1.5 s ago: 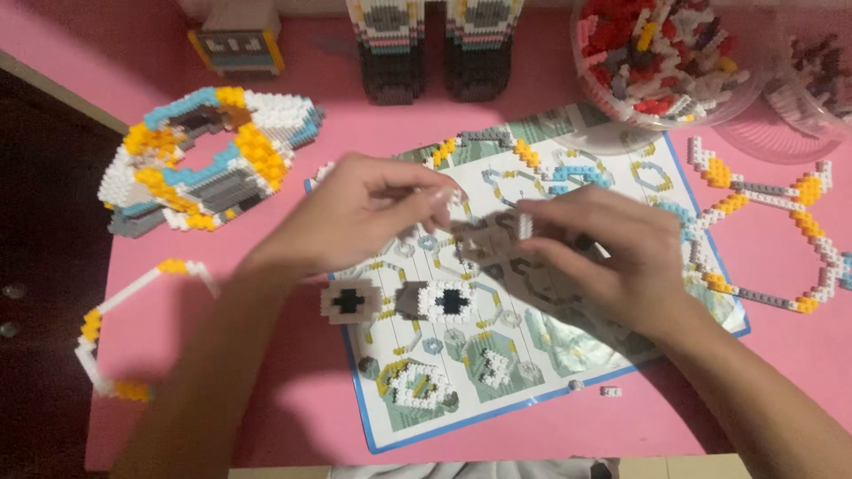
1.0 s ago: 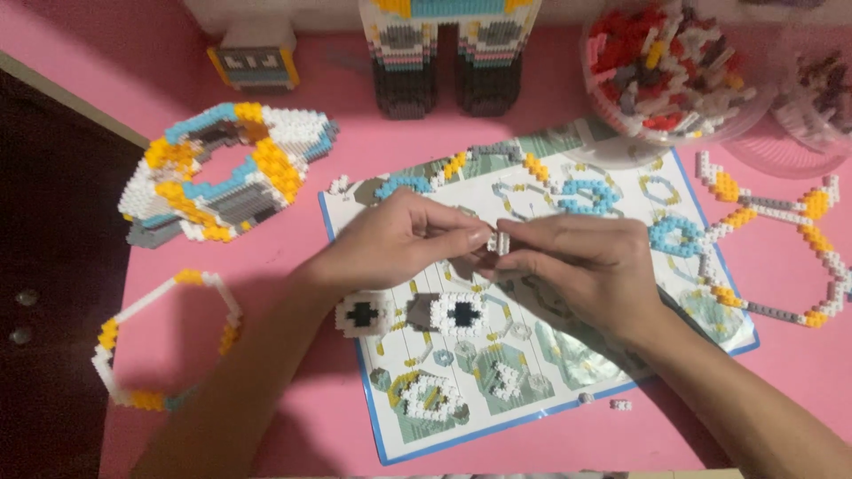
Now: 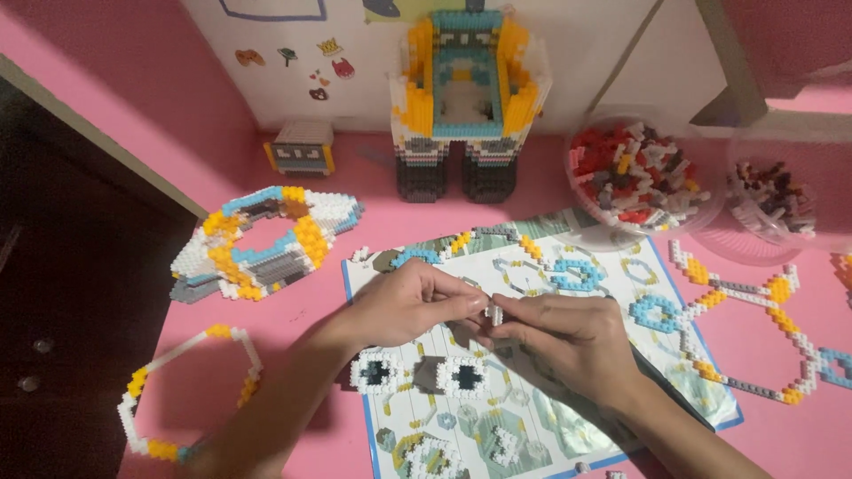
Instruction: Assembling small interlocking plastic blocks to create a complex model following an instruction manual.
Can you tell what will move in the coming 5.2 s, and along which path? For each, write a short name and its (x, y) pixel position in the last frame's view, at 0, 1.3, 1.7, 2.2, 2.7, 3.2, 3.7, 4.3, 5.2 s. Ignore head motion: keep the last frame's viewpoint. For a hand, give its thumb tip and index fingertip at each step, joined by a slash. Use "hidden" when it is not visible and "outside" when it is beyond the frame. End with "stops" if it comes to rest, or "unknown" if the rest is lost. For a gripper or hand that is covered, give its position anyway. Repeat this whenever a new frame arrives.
small white block assembly: (482, 311) (479, 306) (477, 309) (474, 304) (475, 307) (476, 312) (490, 327) (497, 340) (492, 349)
left hand: (473, 309)/(491, 307) (471, 309)/(486, 309) (470, 314)/(483, 307) (469, 315)/(481, 299) (462, 319)/(476, 307) (458, 327)/(477, 312) (472, 343)/(482, 318) (476, 354)/(488, 329) (469, 359)/(479, 346)
right hand: (502, 338)/(495, 306) (499, 334)/(492, 300) (499, 334)/(489, 299) (501, 328)/(498, 301) (499, 323)/(488, 305) (499, 328)/(488, 308) (512, 337)/(510, 317) (513, 355)/(517, 325) (498, 351)/(508, 335)

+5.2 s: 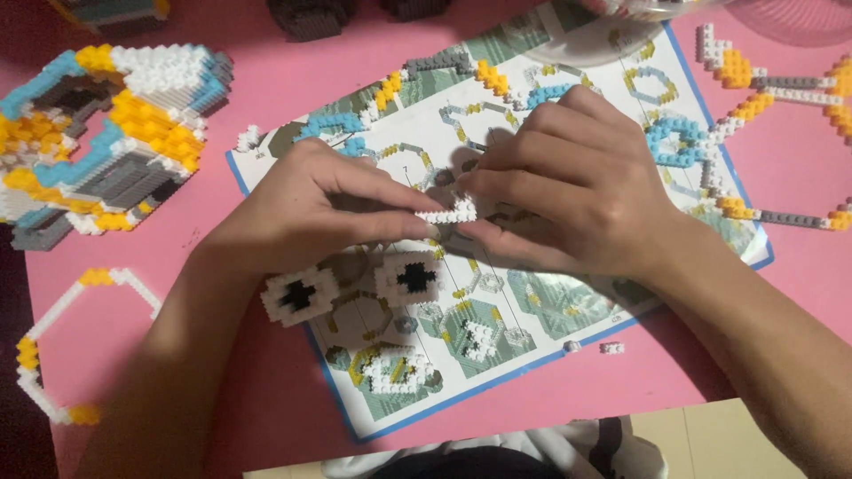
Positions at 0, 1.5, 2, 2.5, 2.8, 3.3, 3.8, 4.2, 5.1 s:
small white block assembly: (447, 213) (431, 182) (415, 171) (408, 194) (401, 193) (403, 188) (409, 191) stops
tiny white block: (571, 346) (571, 346) (508, 271) (436, 186) hidden hidden hidden (408, 189) hidden
white, blue and black block cylinder: (297, 294) (317, 320) (309, 367) stops
left hand: (417, 234)/(432, 212) (417, 212)/(428, 200) (406, 193)/(423, 172) (394, 205)/(421, 202) (384, 198)/(422, 195) (382, 189)/(425, 187) (385, 197)/(422, 193) (389, 198)/(422, 198) (402, 194)/(432, 194)
right hand: (456, 214)/(468, 190) (533, 287)/(530, 241) (600, 404)/(577, 354) (467, 210)/(459, 186) (437, 203)/(432, 184) (442, 208)/(433, 187) (445, 205)/(444, 193) (442, 203)/(438, 186) (439, 199)/(436, 179)

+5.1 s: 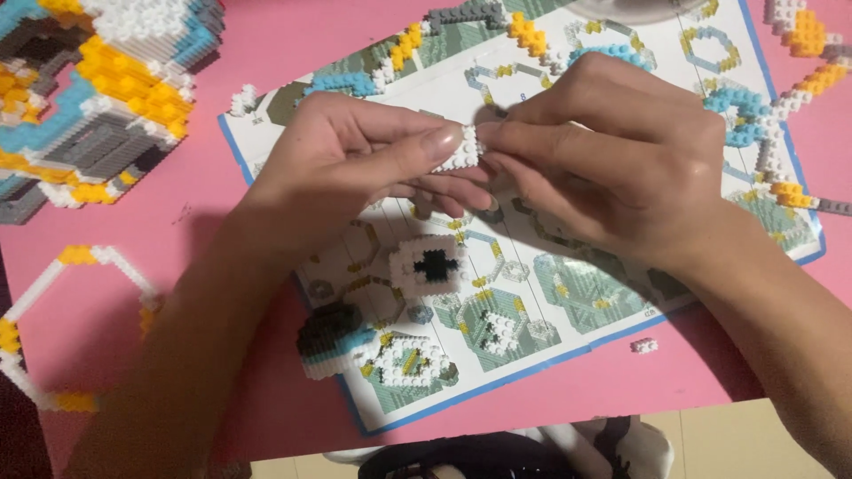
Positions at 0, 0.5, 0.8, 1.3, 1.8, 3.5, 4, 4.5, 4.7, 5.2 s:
small white block assembly: (459, 150) (461, 154) (464, 156) (461, 161) (462, 164) (466, 139) (472, 157) (480, 166) (467, 167) (440, 157)
tiny white block: hidden hidden hidden (481, 153) hidden hidden hidden hidden hidden (690, 392)
left hand: (449, 152)/(479, 152) (449, 150)/(479, 154) (450, 153)/(478, 163) (447, 167)/(481, 160) (446, 170)/(478, 160) (443, 163)/(474, 121) (447, 176)/(465, 151) (455, 189)/(451, 175) (436, 202)/(445, 176) (429, 199)/(411, 155)

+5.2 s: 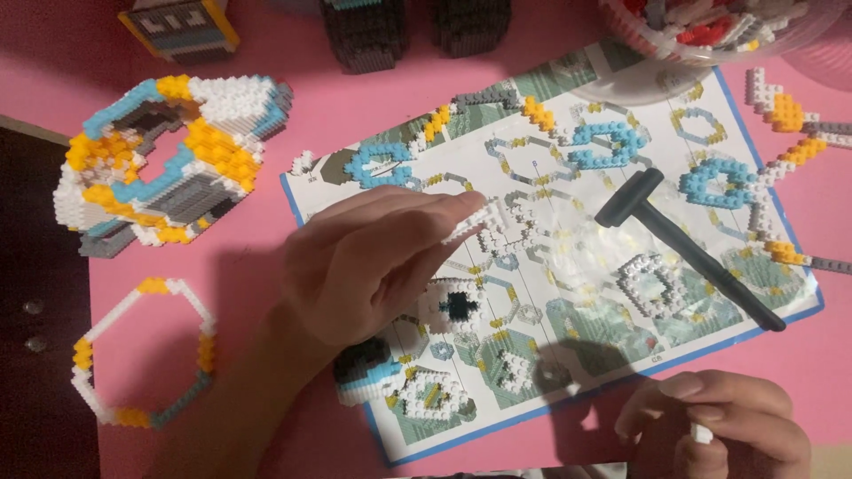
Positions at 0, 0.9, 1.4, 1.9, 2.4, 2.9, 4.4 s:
small white block assembly: (475, 220) (484, 164) (472, 201) (458, 213) (483, 203) (482, 201) (450, 174)
tiny white block: (700, 434) hidden hidden (567, 315) stops
left hand: (463, 251)/(455, 219) (458, 192)/(469, 166) (467, 213)/(477, 162) (462, 230)/(480, 203) (459, 226)/(474, 210) (460, 219)/(475, 210) (446, 196)/(452, 171)
right hand: (710, 432)/(713, 412) (656, 356)/(662, 332) (584, 313)/(582, 276) (505, 210)/(504, 207) (503, 200)/(493, 203) (495, 195)/(486, 204) (509, 196)/(506, 199)

